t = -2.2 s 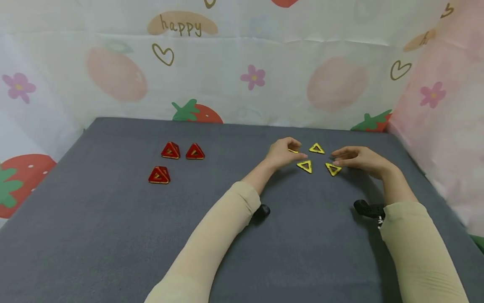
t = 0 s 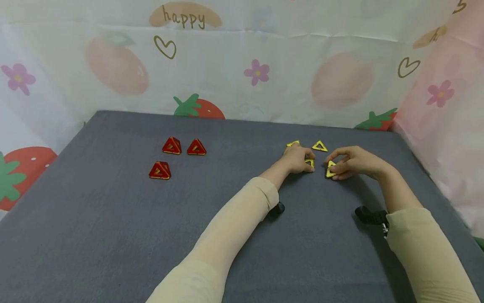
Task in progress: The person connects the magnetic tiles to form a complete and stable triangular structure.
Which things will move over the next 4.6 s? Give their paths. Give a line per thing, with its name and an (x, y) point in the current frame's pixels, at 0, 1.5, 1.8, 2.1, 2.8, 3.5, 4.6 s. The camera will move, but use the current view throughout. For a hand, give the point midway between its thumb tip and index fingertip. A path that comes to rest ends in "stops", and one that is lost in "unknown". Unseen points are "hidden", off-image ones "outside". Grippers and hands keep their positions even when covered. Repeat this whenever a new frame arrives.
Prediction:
yellow and red triangular magnetic tile: (331, 170) (294, 203) stops
yellow and red triangular magnetic tile: (310, 163) (310, 163) (309, 164) (310, 163) (307, 166) (291, 178) (287, 196)
left hand: (307, 161) (306, 161) (307, 162) (307, 162) (303, 159) (282, 170) (281, 192)
right hand: (318, 164) (285, 194) (288, 196) stops

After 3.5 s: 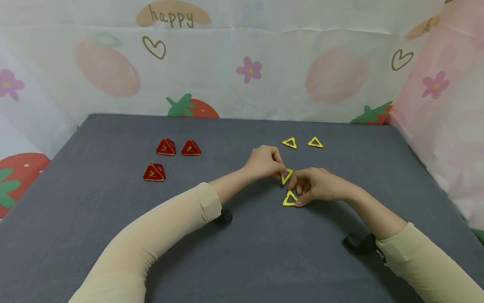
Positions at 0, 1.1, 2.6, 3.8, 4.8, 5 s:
yellow and red triangular magnetic tile: (287, 176) (283, 194) stops
left hand: (278, 167) (277, 190) (282, 195) stops
right hand: (286, 195) (286, 194) (288, 194) (288, 195) (287, 186) (290, 170)

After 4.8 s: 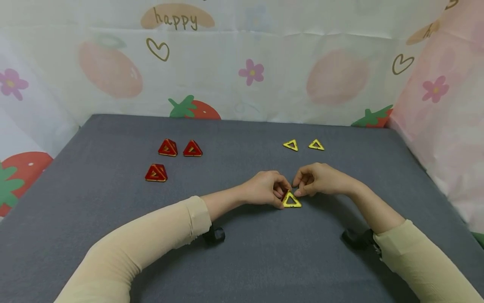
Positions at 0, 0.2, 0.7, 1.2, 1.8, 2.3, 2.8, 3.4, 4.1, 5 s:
yellow and red triangular magnetic tile: (292, 146) (292, 146) (292, 146) (292, 146) (291, 145) (291, 145) (294, 144) (305, 160) (306, 186) (299, 194)
right hand: (288, 188) (291, 172) (293, 143) (289, 142) (287, 144) (287, 144) (287, 143) (298, 157) (298, 180) (293, 191)

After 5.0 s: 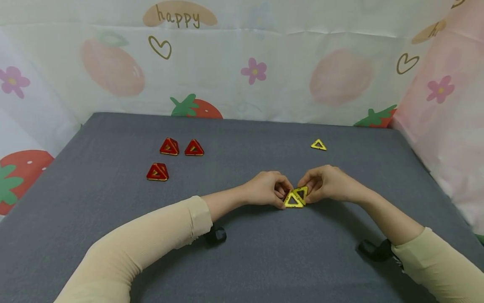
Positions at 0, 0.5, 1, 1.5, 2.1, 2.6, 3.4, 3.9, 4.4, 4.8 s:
right hand: (295, 191) (291, 192) (291, 194) (290, 196) (290, 196) (293, 192) (310, 145) (314, 140) (310, 141) (310, 142)

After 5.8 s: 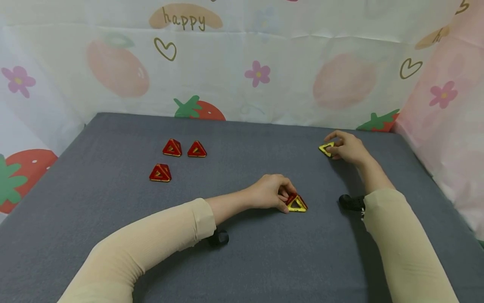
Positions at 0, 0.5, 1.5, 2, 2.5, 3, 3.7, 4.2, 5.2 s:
yellow and red triangular magnetic tile: (327, 150) (327, 150) (309, 182) (302, 204) (299, 206) stops
right hand: (315, 146) (316, 151) (303, 177) (299, 199) (294, 202) (291, 197) (294, 204) stops

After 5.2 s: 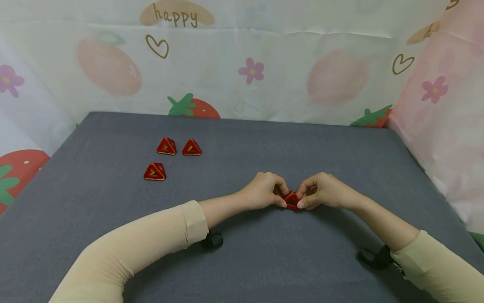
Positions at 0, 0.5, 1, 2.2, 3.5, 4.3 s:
yellow and red triangular magnetic tile: (288, 199) (288, 199) (288, 199) (264, 183) (198, 161) (182, 169)
yellow and red triangular magnetic tile: hidden hidden (296, 198) (272, 181) (205, 160) (190, 167)
yellow and red triangular magnetic tile: (293, 202) (293, 202) (293, 203) (269, 186) (201, 165) (185, 170)
left hand: (282, 198) (282, 199) (281, 200) (259, 185) (199, 160) (188, 159)
right hand: (291, 201) (292, 202) (292, 204) (269, 187) (206, 165) (192, 170)

